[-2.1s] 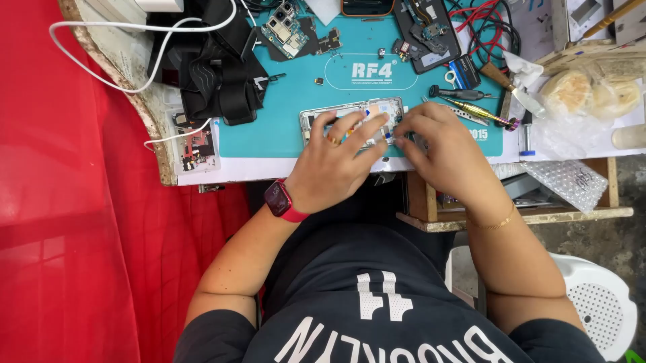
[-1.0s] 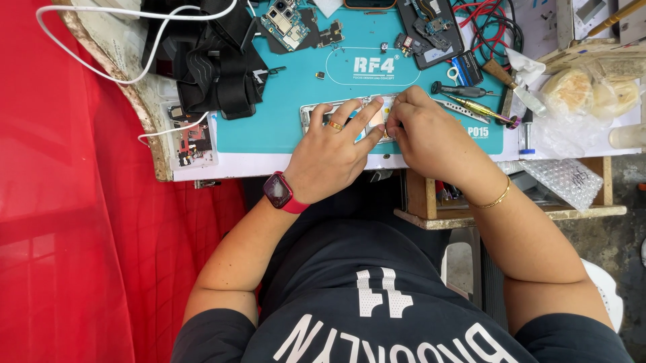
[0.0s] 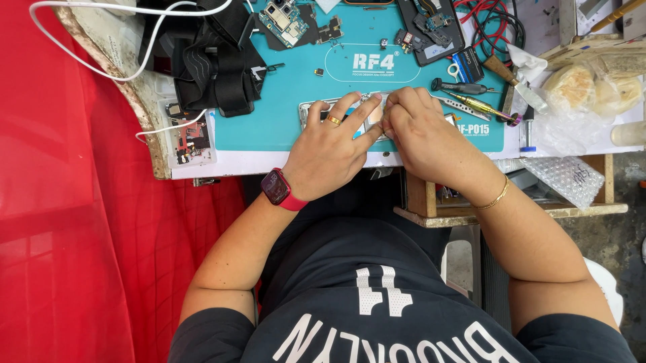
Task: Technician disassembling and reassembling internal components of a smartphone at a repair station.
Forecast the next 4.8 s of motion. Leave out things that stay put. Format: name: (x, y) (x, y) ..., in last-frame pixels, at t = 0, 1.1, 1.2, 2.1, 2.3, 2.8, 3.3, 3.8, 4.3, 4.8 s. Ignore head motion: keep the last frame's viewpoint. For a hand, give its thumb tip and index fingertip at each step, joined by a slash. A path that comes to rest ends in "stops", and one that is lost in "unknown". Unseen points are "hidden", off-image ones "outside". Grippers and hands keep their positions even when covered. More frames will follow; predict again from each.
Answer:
left hand: (363, 141)/(378, 127) (363, 140)/(378, 128) (363, 140)/(378, 129) (363, 141)/(378, 128) (362, 142)/(378, 129) (362, 142)/(378, 129) (362, 141)/(379, 129) (363, 124)/(376, 112) (373, 119)/(379, 115) (380, 120)/(382, 109)
right hand: (390, 130)/(396, 135) (390, 129)/(387, 108) (390, 130)/(389, 107) (391, 132)/(389, 111) (391, 132)/(389, 112) (391, 132)/(390, 116) (392, 132)/(387, 112) (397, 131)/(394, 115) (393, 133)/(389, 110) (394, 131)/(389, 111)

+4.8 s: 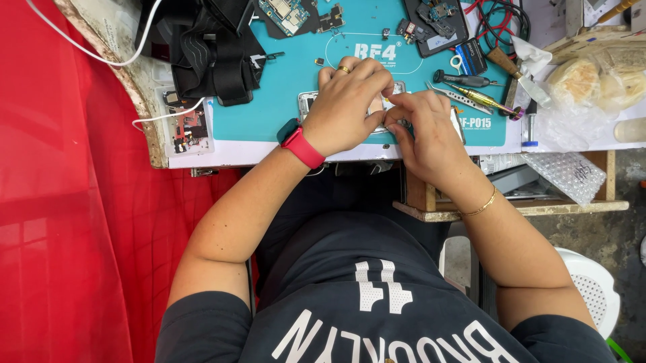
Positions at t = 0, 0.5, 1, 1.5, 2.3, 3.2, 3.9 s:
flat phone battery with white label: (456, 125) (456, 125) (456, 125) (456, 125) (456, 125) (456, 125) (440, 139)
left hand: (382, 112)/(384, 100) (380, 115)/(382, 99) (381, 115)/(382, 101) (378, 115)/(381, 100) (359, 107)/(351, 84) (314, 109)/(308, 89) (329, 120)/(331, 98)
right hand: (396, 123)/(392, 102) (396, 124)/(392, 109) (395, 126)/(396, 103) (398, 126)/(390, 115) (595, 43)/(622, 30) (600, 51)/(614, 53) (441, 161)/(453, 121)

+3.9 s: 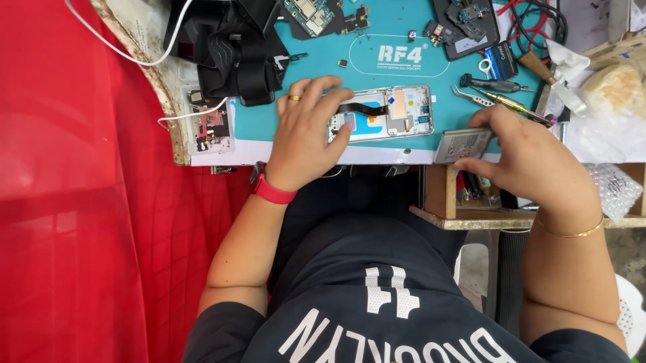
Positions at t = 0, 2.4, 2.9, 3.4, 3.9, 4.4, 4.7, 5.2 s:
bare silver-grey phone frame: hidden hidden hidden hidden (486, 160) (466, 137) (463, 138) (467, 143)
flat phone battery with white label: (463, 145) (483, 132) (483, 132) (483, 132) (483, 132) hidden hidden hidden
green and gold precision screwdriver: hidden hidden hidden hidden (563, 156) (638, 161) (604, 153) (594, 150)
left hand: (349, 122)/(351, 100) (375, 140)/(363, 90) (375, 144)/(362, 94) (364, 133)/(352, 96) (470, 190)/(499, 134) (457, 163)/(473, 113) (454, 164)/(463, 114) (463, 169)/(469, 119)

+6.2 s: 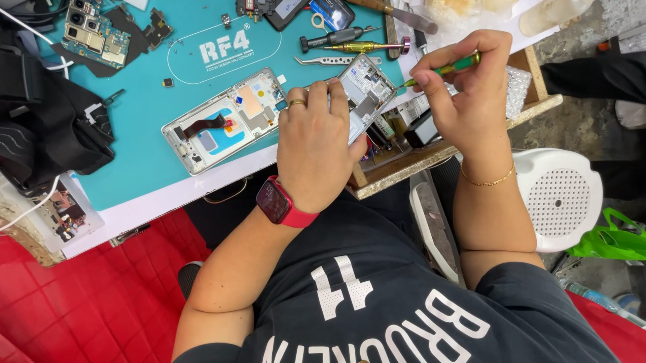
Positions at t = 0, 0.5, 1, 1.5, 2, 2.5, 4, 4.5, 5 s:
bare silver-grey phone frame: (349, 104) (351, 105) (352, 105) (352, 105) (352, 106) (353, 107) (349, 104) (352, 163) (350, 174)
green and gold precision screwdriver: (444, 70) (447, 71) (445, 73) (445, 73) (445, 74) (435, 72) (468, 68) (433, 117) (434, 131)
left hand: (364, 135)/(336, 85) (363, 136)/(335, 86) (364, 135)/(334, 87) (363, 135)/(335, 86) (364, 135)/(335, 86) (365, 135)/(336, 86) (361, 136)/(335, 85) (369, 187)/(310, 146) (365, 202)/(301, 166)
right hand: (420, 70)/(459, 58) (423, 69)/(462, 61) (422, 68)/(460, 59) (422, 71)/(461, 61) (422, 69)/(461, 62) (414, 76)/(448, 65) (437, 75)/(491, 53) (447, 111)/(427, 91) (457, 116)/(432, 110)

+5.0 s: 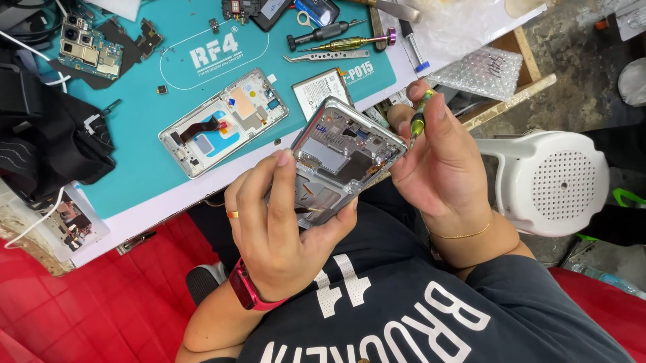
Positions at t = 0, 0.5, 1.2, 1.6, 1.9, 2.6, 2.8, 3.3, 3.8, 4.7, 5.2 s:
phone frame with blue sticker and flex cable: (223, 123) (223, 123) (223, 123) (223, 123) (223, 123) (223, 123) (223, 123) (223, 123) (223, 123) (223, 124) (248, 94)
bare silver-grey phone frame: (338, 166) (339, 173) (342, 180) (343, 182) (342, 179) (331, 177) (329, 173) (334, 172) (333, 177) (131, 243) (143, 221)
green and gold precision screwdriver: (419, 118) (418, 125) (417, 134) (416, 134) (412, 131) (386, 120) (385, 119) (389, 119) (394, 126) (253, 100) (290, 77)
left hand: (354, 192)/(287, 161) (358, 202)/(286, 172) (363, 217)/(289, 180) (365, 215)/(290, 180) (363, 214)/(290, 177) (349, 203)/(283, 170) (345, 194)/(281, 164) (351, 199)/(284, 164) (349, 209)/(282, 172) (172, 253)/(58, 250) (179, 232)/(88, 216)
right hand: (439, 101)/(416, 98) (435, 104)/(405, 103) (433, 110)/(400, 112) (432, 111)/(397, 113) (427, 107)/(393, 113) (399, 99)/(368, 113) (395, 98)/(366, 110) (403, 97)/(372, 110) (407, 103)/(375, 114) (281, 139)/(255, 88) (298, 120)/(303, 83)

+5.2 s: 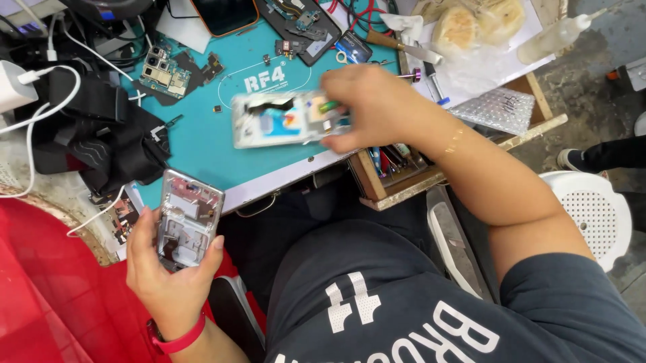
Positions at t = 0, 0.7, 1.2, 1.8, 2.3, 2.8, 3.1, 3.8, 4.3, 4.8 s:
phone frame with blue sticker and flex cable: (290, 118) (380, 32) (385, 42) stops
bare silver-grey phone frame: (189, 222) (251, 153) (257, 150) (259, 150) (259, 150) (256, 151) (257, 152) (243, 152) (241, 156) (255, 149)
green and gold precision screwdriver: (327, 106) (414, 42) (340, 120) (325, 132) (312, 143) (308, 143) hidden hidden hidden (427, 100)
left hand: (217, 235)/(146, 213) (256, 182)/(241, 127) (283, 172)/(256, 122) (284, 173)/(255, 125) (282, 173)/(253, 126) (281, 172)/(254, 126) (282, 173)/(252, 126) (316, 144)/(320, 151) (318, 177)/(298, 118) (273, 178)/(248, 121)
right hand: (330, 143)/(337, 112) (384, 66)/(429, 60) (331, 122)/(344, 97) (321, 132)/(327, 124) (313, 150)/(356, 142) (314, 153)/(343, 142) (337, 141)/(335, 152) (313, 152)/(346, 144) (340, 138)/(332, 145) (419, 103)/(427, 94)

